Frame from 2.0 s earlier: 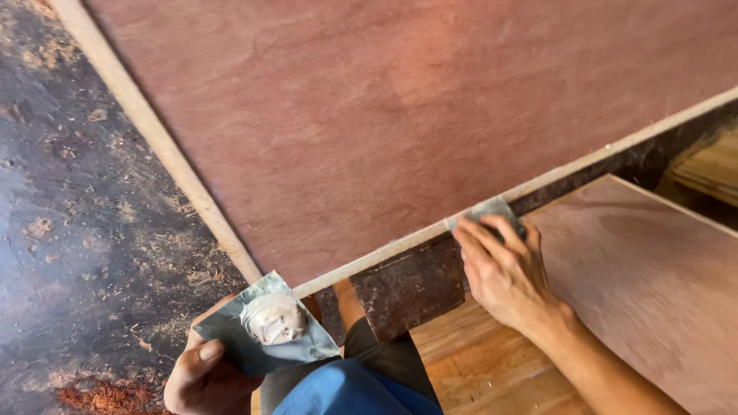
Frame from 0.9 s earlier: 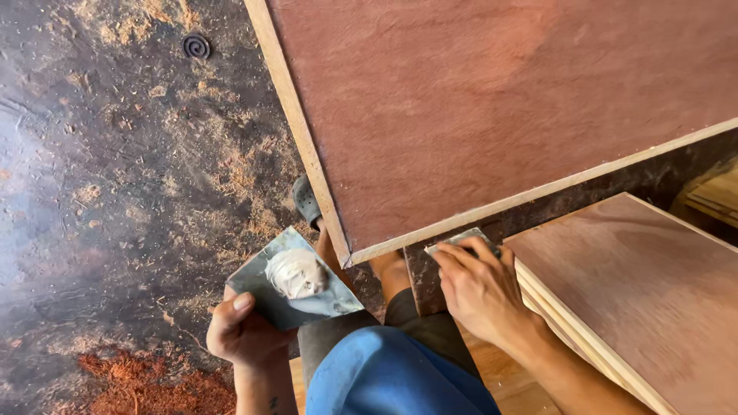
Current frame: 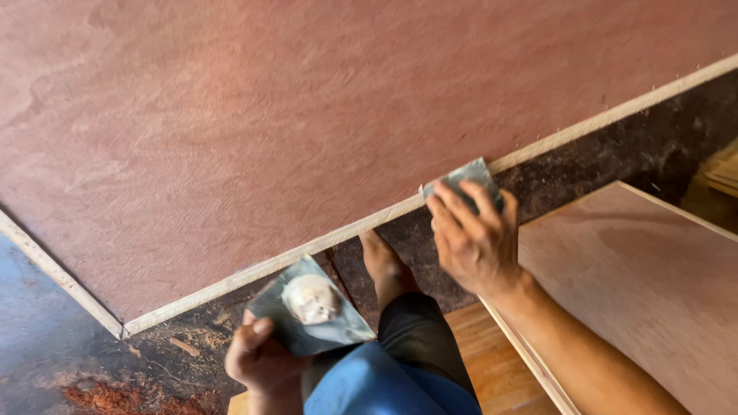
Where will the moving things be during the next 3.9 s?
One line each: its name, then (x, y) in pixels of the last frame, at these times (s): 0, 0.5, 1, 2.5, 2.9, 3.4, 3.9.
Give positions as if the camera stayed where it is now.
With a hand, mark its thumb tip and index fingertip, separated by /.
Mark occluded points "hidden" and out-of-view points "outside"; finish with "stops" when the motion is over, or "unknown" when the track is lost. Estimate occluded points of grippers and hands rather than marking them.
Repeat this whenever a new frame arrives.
metal plate with a lump of putty: (309, 310) (317, 304) (303, 306) (356, 256) (448, 196) (482, 163) (428, 132)
small metal scraper blade: (461, 188) (494, 173) (531, 160) (518, 143) (562, 161) (515, 182) (520, 210)
left hand: (254, 324)/(286, 283) (265, 327)/(290, 289) (257, 313)/(276, 276) (324, 288)/(339, 242) (417, 224)/(417, 187) (478, 201)/(465, 161) (405, 160)/(409, 119)
right hand: (430, 215)/(429, 194) (465, 203)/(464, 182) (509, 193)/(506, 169) (495, 186)/(493, 162) (595, 188)/(573, 161) (533, 219)/(518, 196) (530, 242)/(511, 213)

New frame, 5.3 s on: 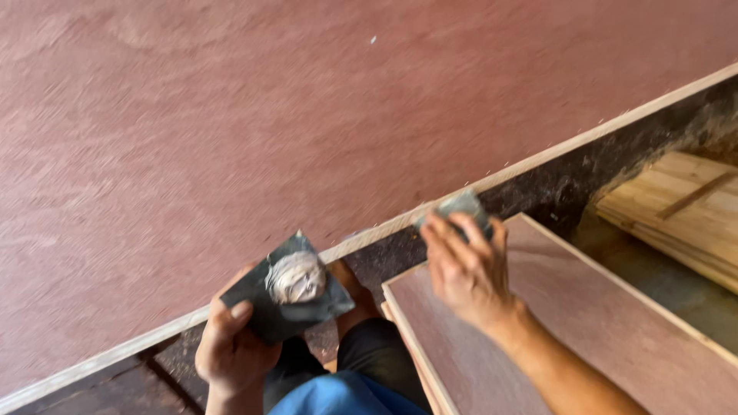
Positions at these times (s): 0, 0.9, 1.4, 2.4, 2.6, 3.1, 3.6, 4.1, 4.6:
metal plate with a lump of putty: (288, 290) (290, 281) (218, 254) (224, 240) (298, 221) (434, 184) (504, 136) (513, 114) (406, 99)
small metal scraper blade: (453, 216) (463, 195) (394, 227) (458, 195) (486, 185) (524, 173) (576, 140) (503, 202) (535, 175)
left hand: (235, 305)/(277, 276) (231, 306)/(268, 261) (148, 290)/(202, 247) (157, 277)/(208, 229) (234, 252)/(280, 214) (395, 207)/(419, 171) (476, 169)/(474, 123) (500, 134)/(500, 104) (381, 104)/(386, 94)
right hand: (429, 235)/(427, 217) (445, 230)/(438, 202) (373, 271)/(369, 238) (428, 235)/(426, 211) (459, 226)/(454, 202) (499, 216)/(499, 192) (580, 183)/(575, 150) (522, 228)/(504, 204) (510, 204)/(505, 180)

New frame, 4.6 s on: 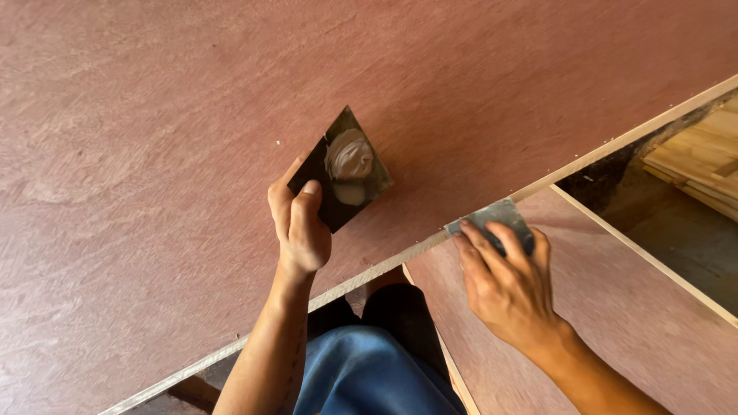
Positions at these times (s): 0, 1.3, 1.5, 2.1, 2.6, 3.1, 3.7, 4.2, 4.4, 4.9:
metal plate with a lump of putty: (343, 171) (427, 201) (449, 200) (462, 202) (469, 191) (493, 120) (601, 91) (521, 147) (484, 138) (481, 160)
small metal scraper blade: (490, 228) (579, 179) (595, 174) (664, 125) (696, 106) (730, 101) (697, 116) (693, 117) (668, 110) (601, 160)
left hand: (312, 186)/(323, 164) (378, 216)/(396, 194) (404, 215)/(421, 190) (422, 219)/(446, 201) (431, 204)/(450, 177) (455, 131)/(479, 110) (570, 114)/(587, 75) (485, 174)/(494, 148) (445, 168)/(453, 137) (430, 186)/(442, 146)
right hand: (464, 261)/(459, 234) (551, 200)/(550, 173) (567, 197)/(566, 170) (625, 164)/(622, 143) (659, 148)/(659, 122) (697, 144)/(692, 117) (668, 162)/(667, 124) (659, 159)/(660, 125) (642, 157)/(637, 129) (569, 194)/(564, 164)

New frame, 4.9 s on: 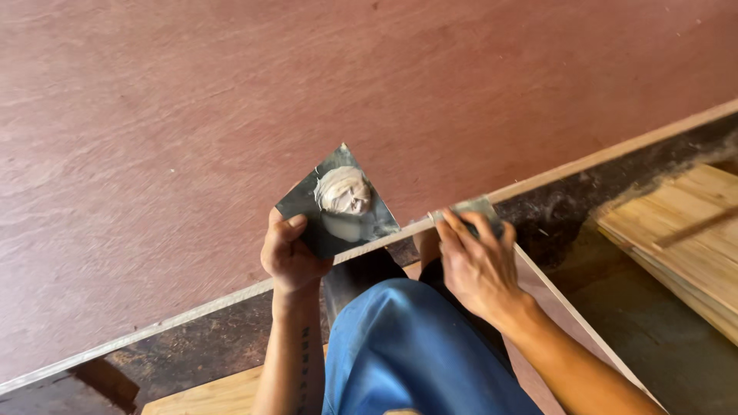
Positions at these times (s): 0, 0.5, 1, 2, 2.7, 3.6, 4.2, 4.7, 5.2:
metal plate with a lump of putty: (338, 205) (351, 206) (444, 218) outside outside outside outside (476, 98) (464, 105)
small metal scraper blade: (466, 219) (429, 239) (592, 274) outside outside outside (710, 283) (629, 211) (617, 171)
left hand: (288, 220)/(305, 189) (310, 224)/(328, 191) (409, 222)/(417, 201) (716, 325)/outside outside outside (719, 284)/(700, 243) (434, 76)/(445, 80) (437, 67)/(432, 80)
right hand: (438, 244)/(437, 218) (436, 257)/(428, 229) (662, 272)/(603, 226) outside outside outside outside/(709, 286) (644, 221)/(634, 201) (592, 193)/(589, 179)

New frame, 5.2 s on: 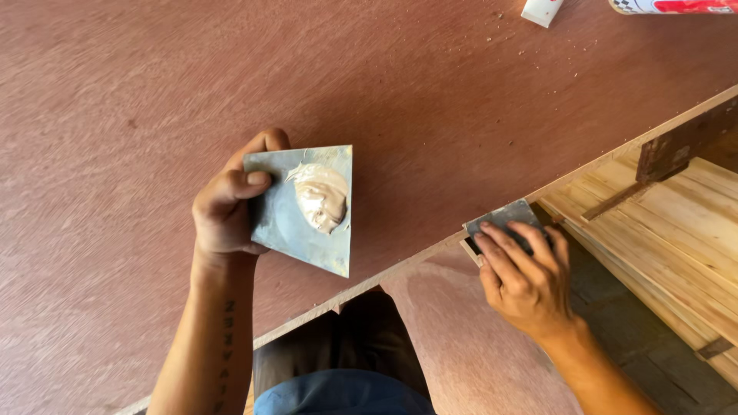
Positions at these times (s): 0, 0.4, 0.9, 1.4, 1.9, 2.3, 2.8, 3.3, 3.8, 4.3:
metal plate with a lump of putty: (304, 207) (293, 205) (286, 194) (290, 188) (302, 187) (326, 190) (320, 188) (327, 191) (324, 190) (315, 185)
small metal scraper blade: (505, 227) (511, 227) (555, 203) (564, 190) (504, 217) (477, 253) (440, 262) (444, 264) (468, 243) (534, 219)
left hand: (254, 172)/(260, 177) (241, 173)/(254, 180) (239, 178)/(251, 158) (245, 185)/(256, 173) (247, 173)/(259, 169) (275, 178)/(287, 163) (270, 172)/(281, 158) (282, 180)/(293, 165) (278, 181)/(289, 169) (265, 186)/(297, 150)
right hand: (482, 253)/(479, 236) (489, 245)/(486, 232) (533, 230)/(528, 215) (548, 219)/(543, 205) (489, 245)/(484, 232) (458, 273)/(456, 258) (421, 287)/(420, 272) (421, 288)/(419, 271) (447, 283)/(445, 259) (503, 246)/(498, 223)

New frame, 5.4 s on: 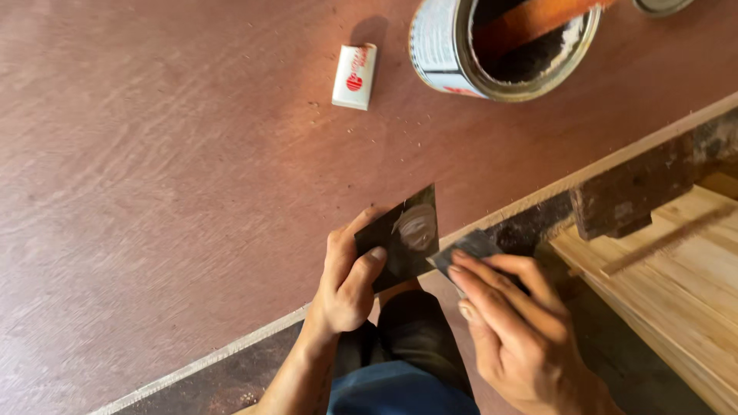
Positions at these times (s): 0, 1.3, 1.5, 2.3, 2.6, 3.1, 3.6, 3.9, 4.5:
metal plate with a lump of putty: (400, 239) (365, 208) (362, 211) (338, 218) (380, 279) (408, 285) (401, 285) (417, 287) (384, 292)
small metal scraper blade: (466, 256) (502, 231) (520, 219) (597, 179) (636, 157) (685, 125) (731, 101) (704, 119) (588, 169)
left hand: (381, 258)/(403, 216) (331, 210)/(364, 187) (327, 211)/(359, 188) (306, 235)/(321, 210) (348, 299)/(363, 275) (376, 297)/(388, 266) (373, 298)/(377, 267) (383, 297)/(389, 266) (351, 307)/(363, 271)
right hand: (466, 296)/(459, 265) (472, 262)/(471, 239) (492, 254)/(490, 232) (575, 212)/(570, 191) (601, 186)/(597, 166) (656, 165)/(648, 146) (704, 140)/(696, 122) (690, 157)/(680, 135) (583, 196)/(571, 174)

